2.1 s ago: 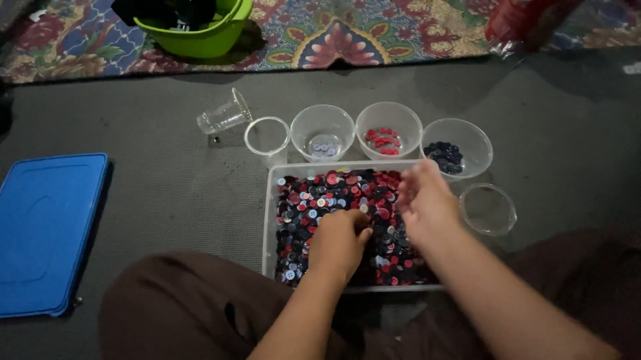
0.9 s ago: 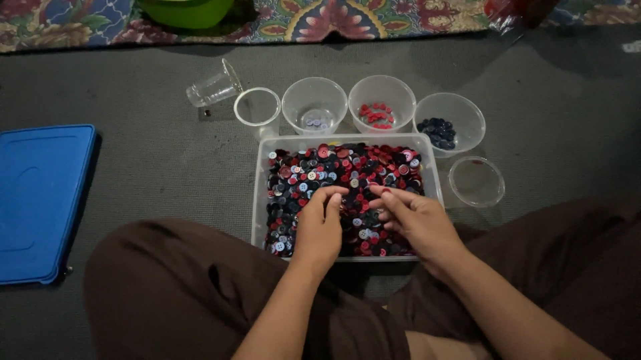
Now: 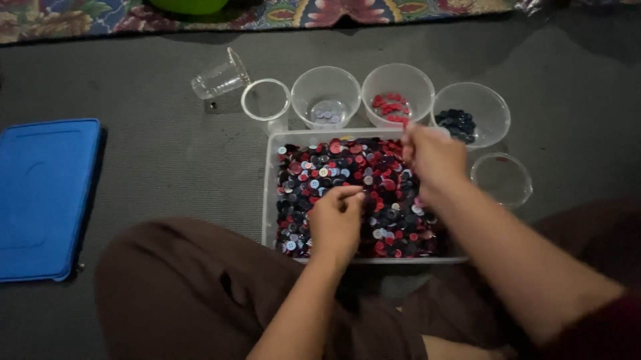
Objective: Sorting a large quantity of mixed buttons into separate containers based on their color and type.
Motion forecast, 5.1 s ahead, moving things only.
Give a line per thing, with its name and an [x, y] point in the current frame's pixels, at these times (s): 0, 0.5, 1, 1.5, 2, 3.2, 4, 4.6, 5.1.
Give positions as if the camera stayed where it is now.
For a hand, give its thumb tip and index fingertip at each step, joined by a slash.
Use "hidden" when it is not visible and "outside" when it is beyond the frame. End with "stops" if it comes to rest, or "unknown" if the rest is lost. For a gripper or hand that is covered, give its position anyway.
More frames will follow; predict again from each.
light blue button: hidden hidden hidden [360, 185] [362, 185] [344, 158] [315, 104] stops
left hand: [360, 197]/[362, 193] [379, 173]/[379, 169] [348, 198]/[347, 192] [364, 186]/[363, 173] [367, 195]/[361, 185] [342, 162]/[341, 161] [360, 205]/[361, 200] [352, 193]/[351, 194] [348, 193]/[348, 193]
right hand: [410, 130]/[403, 141] [386, 177]/[385, 167] [485, 105]/[480, 114] [370, 189]/[369, 179] [360, 194]/[367, 181] [386, 184]/[386, 184] [463, 110]/[451, 113] [383, 192]/[381, 176] [374, 220]/[369, 208]

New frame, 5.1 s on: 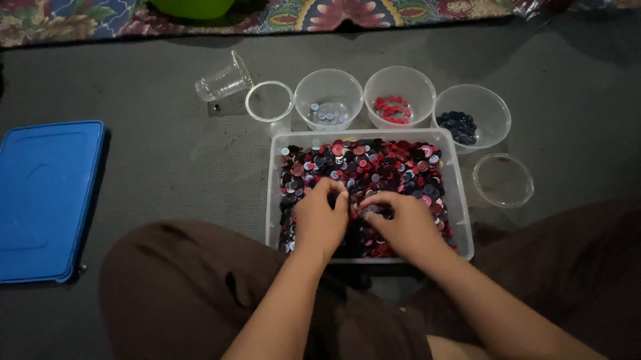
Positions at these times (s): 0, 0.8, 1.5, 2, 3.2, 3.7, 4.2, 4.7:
left hand: [344, 194]/[344, 194] [357, 187]/[352, 176] [350, 183]/[353, 176] [370, 199]/[370, 190] [348, 201]/[329, 170] [357, 203]/[353, 196] [360, 195]/[361, 187] [374, 202]/[369, 193]
right hand: [371, 221]/[365, 209] [394, 191]/[392, 172] [391, 190]/[384, 175] [381, 196]/[379, 188] [397, 175]/[393, 171] [473, 122]/[469, 122] [363, 196]/[361, 187] [378, 191]/[375, 194]

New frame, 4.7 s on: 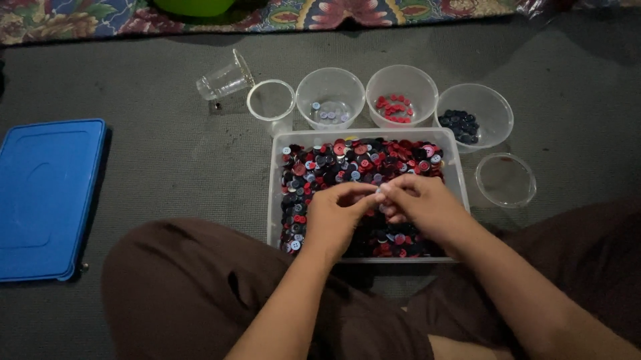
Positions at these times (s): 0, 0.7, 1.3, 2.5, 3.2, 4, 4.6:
light blue button: [379, 190] [407, 172] [370, 185] [339, 112] stops
left hand: [381, 201]/[375, 191] [364, 190]/[361, 176] [371, 192]/[362, 180] [356, 208]/[354, 206] [364, 200]/[357, 194] [363, 194]/[363, 194] [352, 195]/[349, 193]
right hand: [385, 190]/[381, 193] [418, 172]/[410, 172] [377, 189]/[375, 186] [436, 132]/[427, 141] [369, 200]/[369, 193] [380, 207]/[382, 192] [381, 212]/[382, 197]

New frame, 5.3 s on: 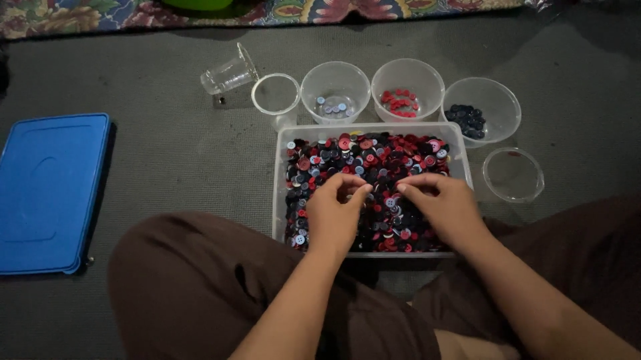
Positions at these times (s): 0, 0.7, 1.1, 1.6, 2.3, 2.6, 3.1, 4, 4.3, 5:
handful of mixed buttons: hidden hidden hidden hidden hidden hidden hidden [375, 216] [375, 193] [381, 193]
left hand: [367, 190]/[365, 188] [370, 189]/[372, 186] [362, 189]/[365, 183] [361, 186]/[363, 181] [372, 189]/[372, 185] [373, 182]/[373, 179] [366, 199]/[364, 190] [371, 244]/[355, 201] [374, 211]/[357, 181] [363, 188]/[369, 184]
right hand: [402, 192]/[402, 185] [396, 201]/[397, 192] [396, 207]/[398, 199] [398, 202]/[396, 199] [382, 189]/[381, 184] [382, 177]/[378, 175] [420, 107]/[425, 100] [380, 250]/[385, 213] [371, 223]/[376, 200] [397, 195]/[388, 181]

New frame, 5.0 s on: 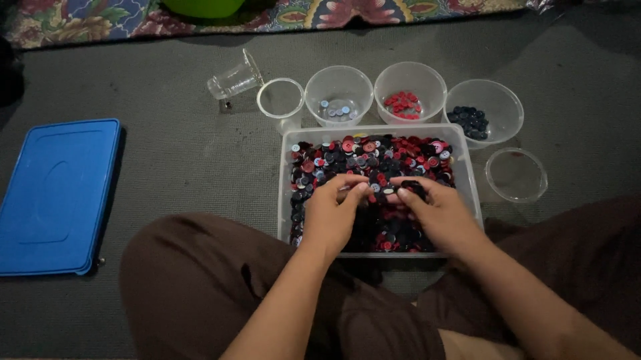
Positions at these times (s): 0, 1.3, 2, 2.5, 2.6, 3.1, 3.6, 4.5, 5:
left hand: [365, 187]/[370, 184] [375, 194]/[380, 186] [384, 208]/[383, 195] [362, 207]/[361, 196] [361, 205]/[363, 199] [363, 193]/[365, 188] [363, 193]/[362, 191] [361, 194]/[364, 193] [280, 141]/[278, 123]
right hand: [398, 194]/[389, 180] [413, 206]/[396, 188] [398, 204]/[393, 196] [415, 181]/[414, 175] [413, 172]/[414, 165] [465, 119]/[470, 120] [455, 131]/[467, 120] [396, 201]/[394, 194] [405, 190]/[394, 175]

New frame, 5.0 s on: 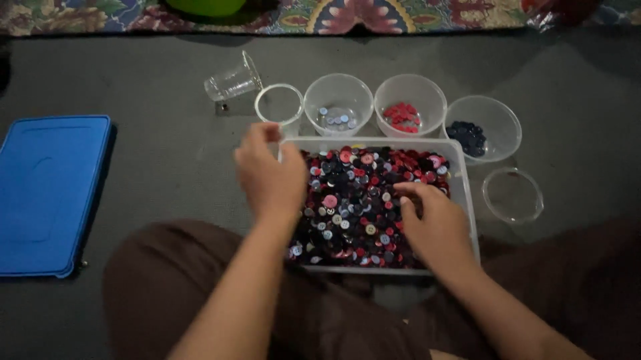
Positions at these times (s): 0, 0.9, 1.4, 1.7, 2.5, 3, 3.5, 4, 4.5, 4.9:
clear plastic cup with yellow-patterned rim: [233, 80] [236, 66] [216, 129] [247, 153] [259, 154] stops
left hand: [282, 151]/[280, 132] [242, 97]/[241, 86] [247, 185]/[221, 153] [286, 207]/[257, 182] [330, 197]/[316, 179] [377, 223]/[376, 212] [381, 209]/[381, 203] [377, 221]/[365, 203] [371, 209]/[367, 211] [360, 206]/[357, 202]
right hand: [406, 205]/[394, 190] [389, 187]/[371, 176] [392, 195]/[372, 190] [400, 201]/[378, 194] [380, 222]/[383, 201] [402, 222]/[394, 210] [405, 205]/[398, 199] [411, 192]/[411, 187] [425, 112]/[425, 116] [387, 204]/[394, 191]

